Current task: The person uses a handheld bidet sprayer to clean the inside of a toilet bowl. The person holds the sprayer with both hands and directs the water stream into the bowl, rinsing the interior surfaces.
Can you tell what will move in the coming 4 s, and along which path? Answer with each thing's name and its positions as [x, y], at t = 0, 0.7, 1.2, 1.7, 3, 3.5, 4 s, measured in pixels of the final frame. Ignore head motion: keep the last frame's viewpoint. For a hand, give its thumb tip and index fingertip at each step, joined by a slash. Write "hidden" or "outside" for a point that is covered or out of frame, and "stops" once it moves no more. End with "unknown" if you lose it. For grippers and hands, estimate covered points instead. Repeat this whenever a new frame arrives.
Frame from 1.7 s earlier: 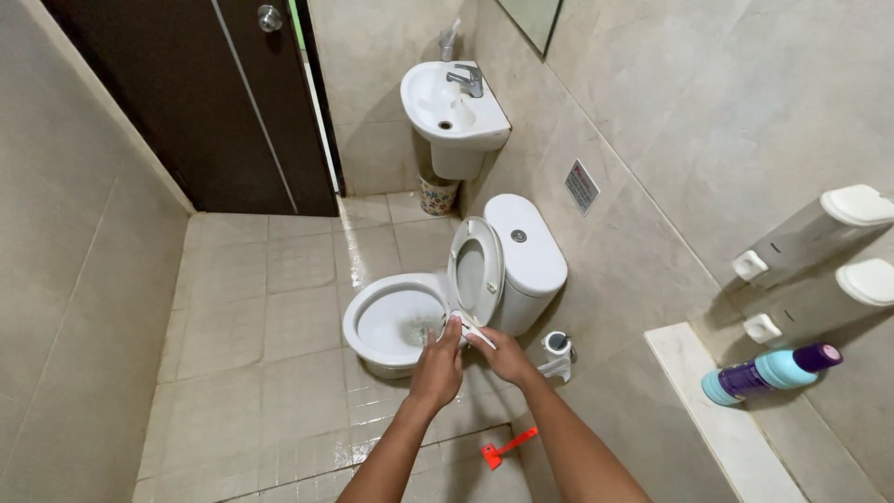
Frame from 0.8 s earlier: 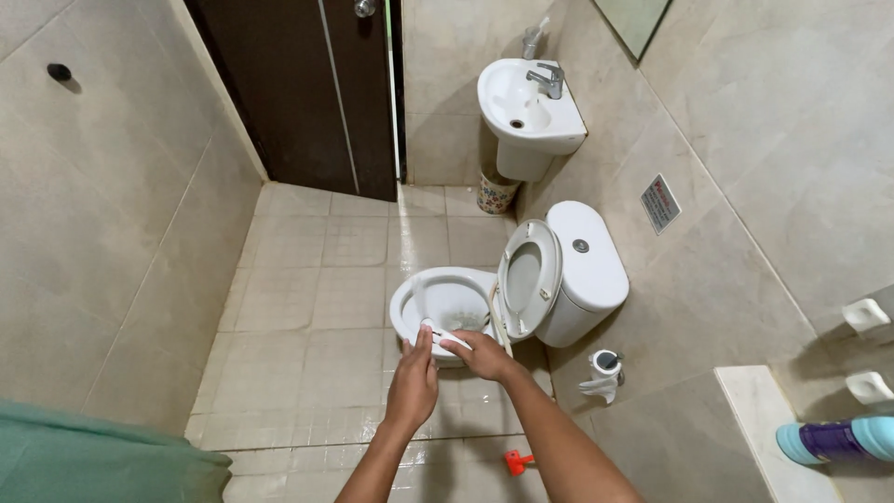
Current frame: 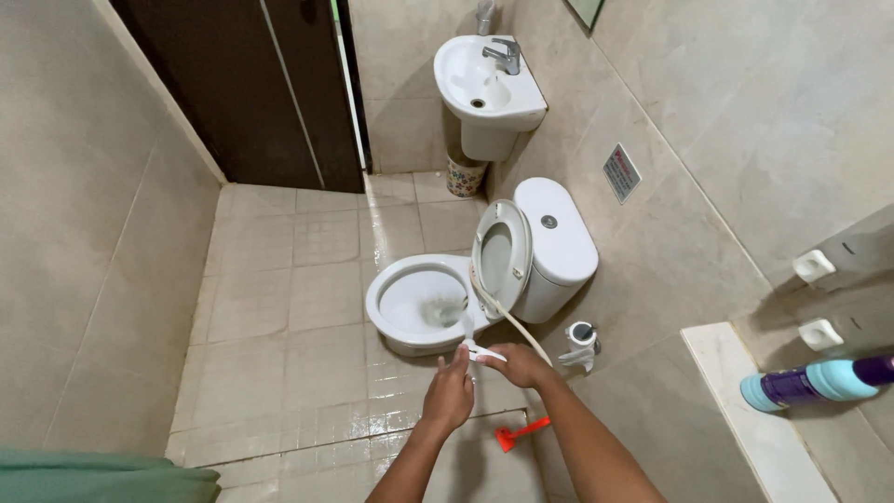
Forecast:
white handheld bidet sprayer with hose: [481, 352] [467, 329] [420, 336] [431, 339] [382, 344] [391, 365] [428, 365]
left hand: [468, 378]/[463, 344] [453, 359]/[449, 323] [410, 366]/[401, 329] [422, 368]/[411, 331] [376, 379]/[361, 340] [383, 399]/[372, 360] [417, 398]/[411, 356]
right hand: [478, 360]/[484, 358] [463, 338]/[467, 334] [421, 346]/[422, 340] [427, 348]/[430, 341] [377, 355]/[383, 348] [383, 375]/[395, 372] [421, 373]/[429, 366]

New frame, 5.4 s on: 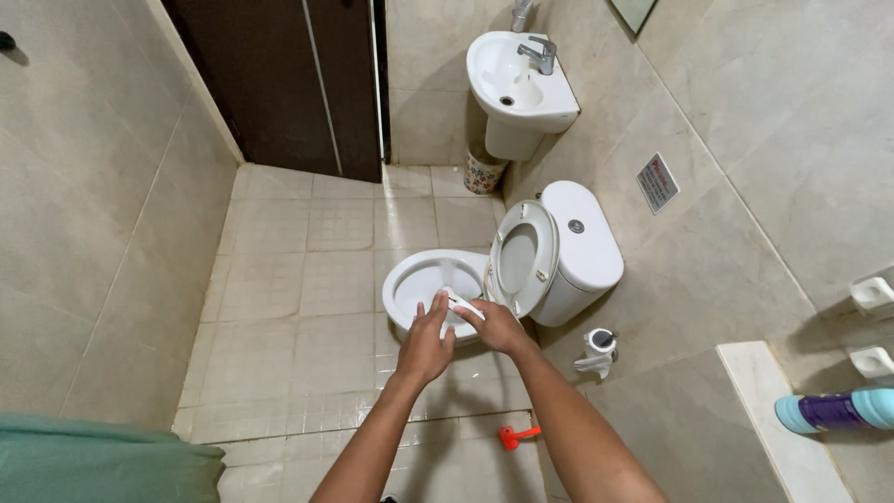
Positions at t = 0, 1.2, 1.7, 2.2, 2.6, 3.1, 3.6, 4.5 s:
white handheld bidet sprayer with hose: [461, 303] [457, 338] [478, 339] [464, 335] [460, 341] [465, 349] stops
left hand: [450, 330]/[443, 292] [449, 374]/[438, 329] [466, 371]/[460, 332] [451, 365]/[442, 326] [446, 369]/[441, 331] [454, 377]/[444, 333] [458, 382]/[450, 338] [454, 383]/[449, 342]
right hand: [455, 310]/[461, 310] [452, 347]/[457, 342] [470, 348]/[477, 345] [458, 344]/[463, 338] [452, 349]/[458, 342] [456, 358]/[461, 349] [461, 363]/[465, 357] [457, 361]/[465, 359]

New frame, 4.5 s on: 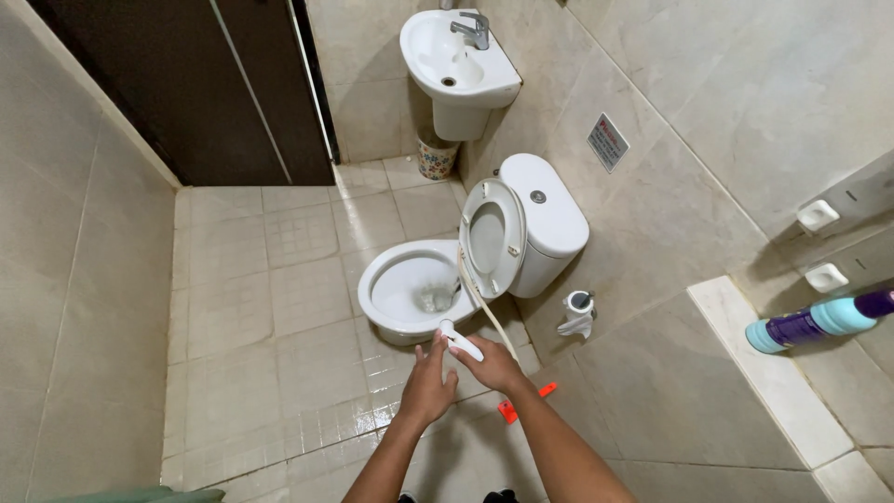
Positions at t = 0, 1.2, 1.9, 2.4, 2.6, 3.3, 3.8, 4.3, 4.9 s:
white handheld bidet sprayer with hose: [461, 342] [498, 333] [526, 318] [530, 323] [530, 324] [526, 336] [487, 355] [432, 364] [415, 348]
left hand: [454, 373]/[441, 334] [491, 364]/[481, 322] [524, 350]/[510, 309] [531, 357]/[516, 316] [531, 358]/[514, 317] [523, 373]/[508, 332] [489, 396]/[467, 355] [436, 408]/[412, 368] [417, 392]/[396, 351]
right hand: [452, 351]/[459, 347] [492, 340]/[491, 334] [521, 326]/[524, 335] [526, 331]/[527, 337] [527, 332]/[525, 337] [524, 344]/[520, 343] [485, 363]/[484, 362] [431, 375]/[432, 371] [413, 359]/[413, 352]

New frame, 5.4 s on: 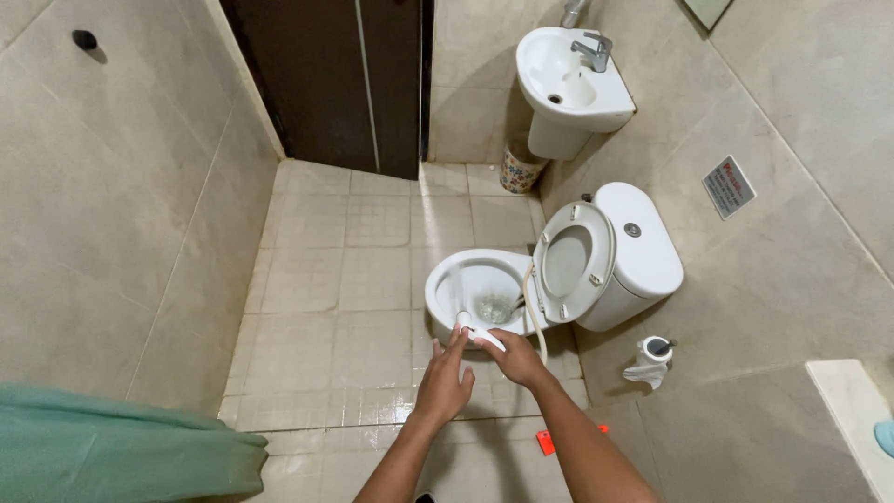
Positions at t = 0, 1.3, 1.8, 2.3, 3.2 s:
white handheld bidet sprayer with hose: [481, 334] [508, 337] [487, 346] [498, 344] [516, 305]
left hand: [470, 373]/[462, 328] [494, 375]/[491, 329] [473, 383]/[467, 340] [482, 379]/[480, 335] [497, 329]/[502, 293]
right hand: [477, 342]/[477, 337] [503, 345]/[502, 338] [479, 356]/[485, 352] [490, 352]/[496, 350] [509, 306]/[511, 314]

